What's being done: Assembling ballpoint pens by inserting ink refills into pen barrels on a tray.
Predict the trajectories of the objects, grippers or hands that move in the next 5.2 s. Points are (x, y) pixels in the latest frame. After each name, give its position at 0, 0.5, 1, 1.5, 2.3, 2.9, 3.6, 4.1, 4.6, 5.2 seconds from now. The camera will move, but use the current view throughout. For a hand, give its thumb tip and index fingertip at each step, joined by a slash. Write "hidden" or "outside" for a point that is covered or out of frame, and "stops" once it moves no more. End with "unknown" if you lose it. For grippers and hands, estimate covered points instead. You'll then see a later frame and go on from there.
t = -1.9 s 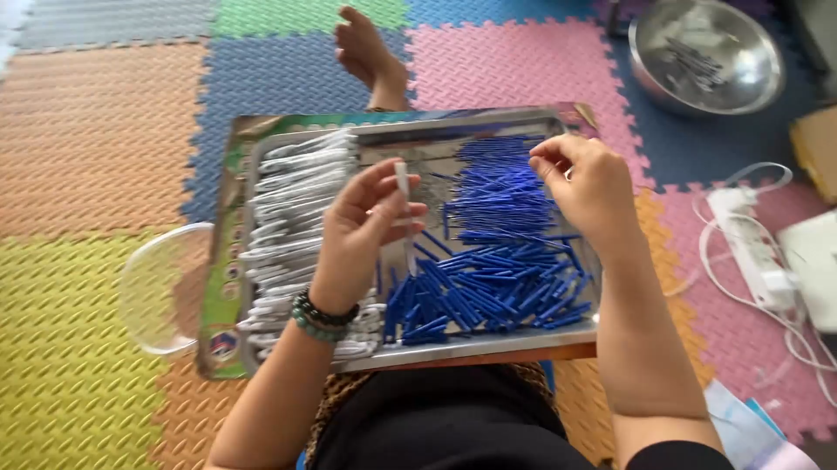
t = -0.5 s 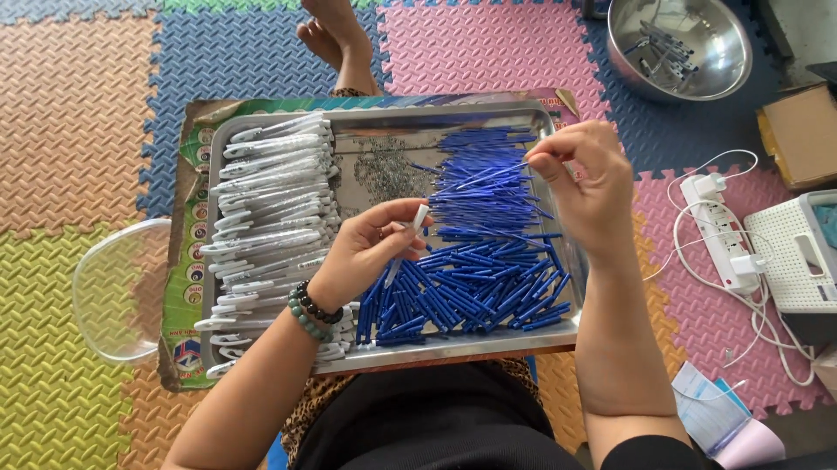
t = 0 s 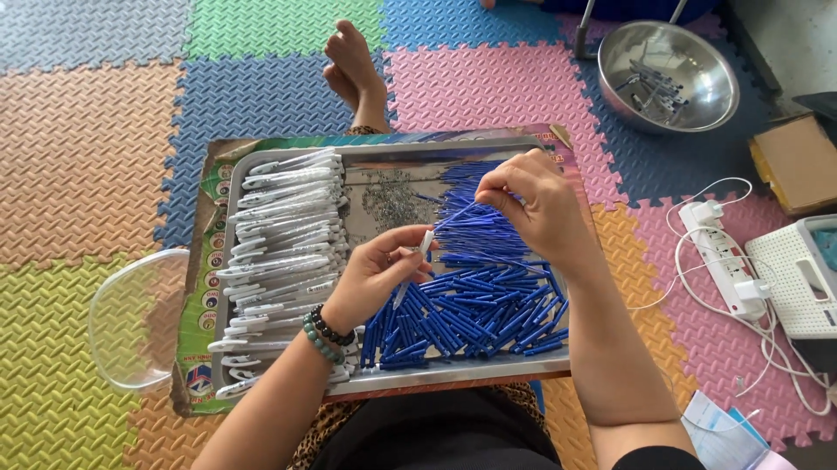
white pen barrel: (413, 268) (411, 269) (400, 270) (398, 257) (420, 280) (421, 285) (423, 288) (421, 291) stops
thin blue ink refill: (456, 214) (421, 227) hidden hidden hidden hidden hidden hidden hidden hidden
blue pen plunger tube: hidden hidden hidden (447, 325) (473, 194) (442, 223) (439, 228) (437, 230) (439, 233) (433, 243)
left hand: (417, 254)/(427, 226) (409, 259)/(413, 219) (397, 257)/(396, 218) (397, 248)/(393, 210) (412, 261)/(418, 229) (417, 265)/(424, 238) (421, 268)/(430, 241) stops
right hand: (476, 191)/(480, 192) (430, 205)/(421, 189) (425, 250)/(435, 249) (450, 329)/(453, 321) (467, 196)/(471, 171) (444, 219)/(445, 197) (448, 215)/(443, 202) (446, 221)/(439, 209) (446, 223)/(435, 215) (435, 240)/(428, 238)

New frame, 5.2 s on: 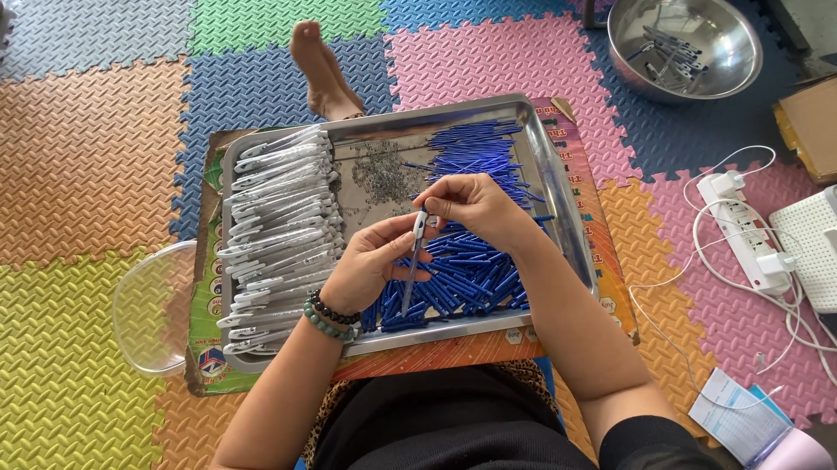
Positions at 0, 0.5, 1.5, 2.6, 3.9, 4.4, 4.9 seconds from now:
white pen barrel: (413, 261) (414, 264) (415, 269) (416, 269) (80, 274) hidden hidden
left hand: (409, 234)/(421, 214) (411, 236)/(422, 217) (413, 240)/(424, 221) (413, 241)/(425, 223) (85, 287)/(54, 258) (253, 296)/(251, 281) (260, 308)/(250, 294)
right hand: (425, 205)/(418, 205) (423, 209)/(420, 212) (428, 210)/(430, 215) (425, 212)/(431, 211) (401, 221)/(395, 215) (409, 218)/(407, 211) (424, 205)/(413, 188)

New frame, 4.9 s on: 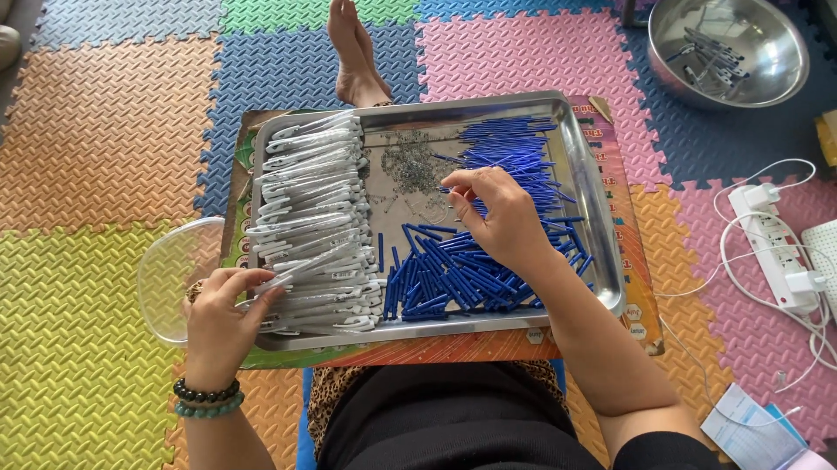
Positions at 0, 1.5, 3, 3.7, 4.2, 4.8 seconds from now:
white pen barrel: (301, 270) (425, 272) (427, 257) (436, 263) (437, 266) (441, 272)
thin blue ink refill: hidden hidden (501, 202) (510, 173) (481, 164) (447, 227)
left hand: (282, 291)/(273, 277) (427, 278)/(428, 245) (426, 268)/(430, 241) (438, 281)/(438, 248) (441, 287)/(441, 259) (443, 290)/(443, 260)
right hand: (452, 197)/(442, 180) (453, 220)/(448, 213) (503, 229)/(498, 209) (509, 179)/(548, 105) (475, 180)/(501, 112) (460, 229)/(446, 183)

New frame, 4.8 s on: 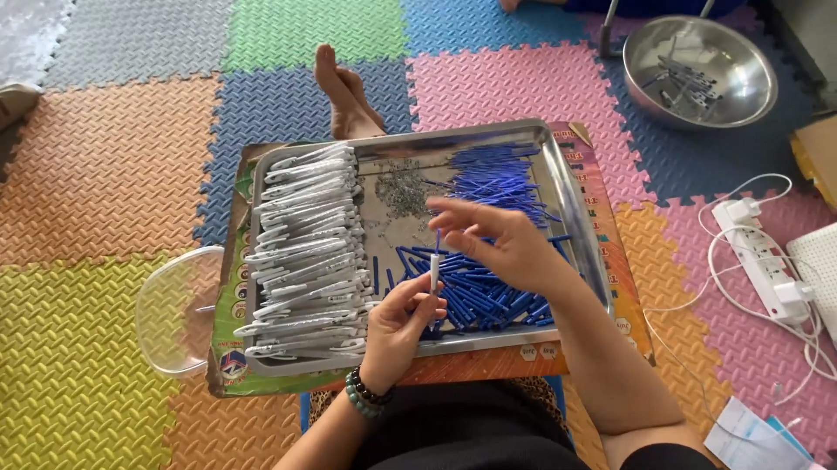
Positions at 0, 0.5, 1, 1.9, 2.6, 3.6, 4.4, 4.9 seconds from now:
white pen barrel: (433, 287) (421, 285) (427, 289) (432, 289) (432, 290) (429, 292) (425, 294) (154, 280)
blue pen plunger tube: hidden (472, 261) (463, 244) (446, 235) (444, 240) (434, 245) (425, 245) (149, 254)
left hand: (435, 305)/(434, 275) (419, 295)/(419, 265) (426, 297)/(427, 269) (430, 300)/(434, 270) (429, 300)/(433, 270) (426, 299)/(430, 271) (422, 299)/(427, 273) (153, 302)/(146, 288)
right hand: (449, 244)/(434, 202) (475, 262)/(479, 260) (472, 251)/(467, 246) (449, 227)/(441, 214) (449, 228)/(442, 217) (439, 238)/(430, 239) (438, 229)/(430, 226) (426, 255)/(408, 243)

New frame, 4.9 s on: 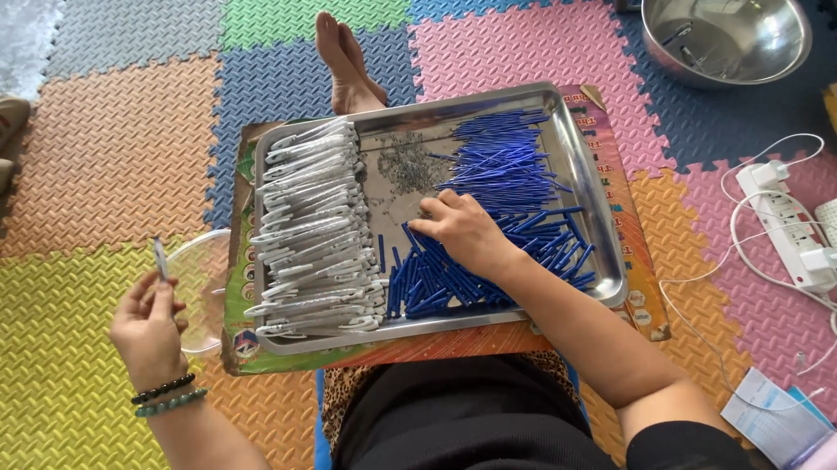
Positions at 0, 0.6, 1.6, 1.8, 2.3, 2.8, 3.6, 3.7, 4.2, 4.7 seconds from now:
white pen barrel: (162, 265) (185, 297) hidden hidden hidden hidden hidden hidden hidden hidden
white pen barrel: hidden hidden (317, 274) (314, 270) (375, 272) (439, 271) stops
left hand: (163, 287)/(155, 273) (174, 302)/(124, 297) (294, 290)/(293, 281) (288, 285)/(289, 274) (366, 272)/(331, 250) (435, 258)/(434, 230) (439, 267)/(444, 242) (439, 267)/(444, 240) (434, 267)/(438, 239) (433, 266)/(435, 237)
right hand: (431, 232)/(412, 221) (441, 227)/(429, 216) (442, 219)/(442, 215) (446, 217)/(448, 213) (447, 216)/(450, 215) (437, 216)/(435, 198) (446, 236)/(441, 231) (448, 232)/(444, 228) (513, 190)/(510, 180) (510, 161)/(509, 156)

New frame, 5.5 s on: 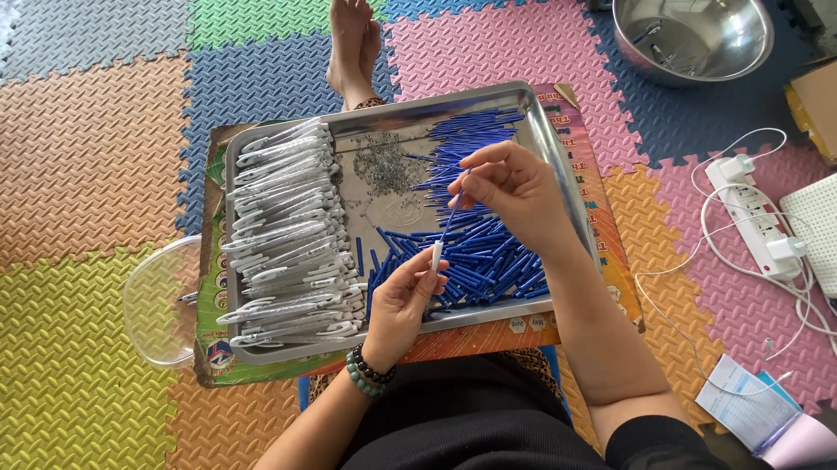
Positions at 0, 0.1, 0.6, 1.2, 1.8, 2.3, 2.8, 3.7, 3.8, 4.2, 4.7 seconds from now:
white pen barrel: (433, 272) (432, 271) (423, 272) stops
blue pen plunger tube: hidden hidden hidden (459, 229) (440, 235) (432, 226) stops
left hand: (432, 277)/(433, 242) (432, 277)/(433, 243) (420, 271)/(420, 237) (410, 267)/(411, 238) (423, 275)/(426, 243) (420, 273)/(423, 243) stops
right hand: (468, 180)/(465, 163) (460, 191)/(459, 172) (467, 207)/(459, 204) (472, 229)/(469, 226) (447, 226)/(444, 223) (435, 215)/(431, 203) (436, 207)/(428, 211) (433, 211)/(433, 209) (434, 209)/(430, 206) (438, 209)/(433, 203) (439, 209)/(425, 203)

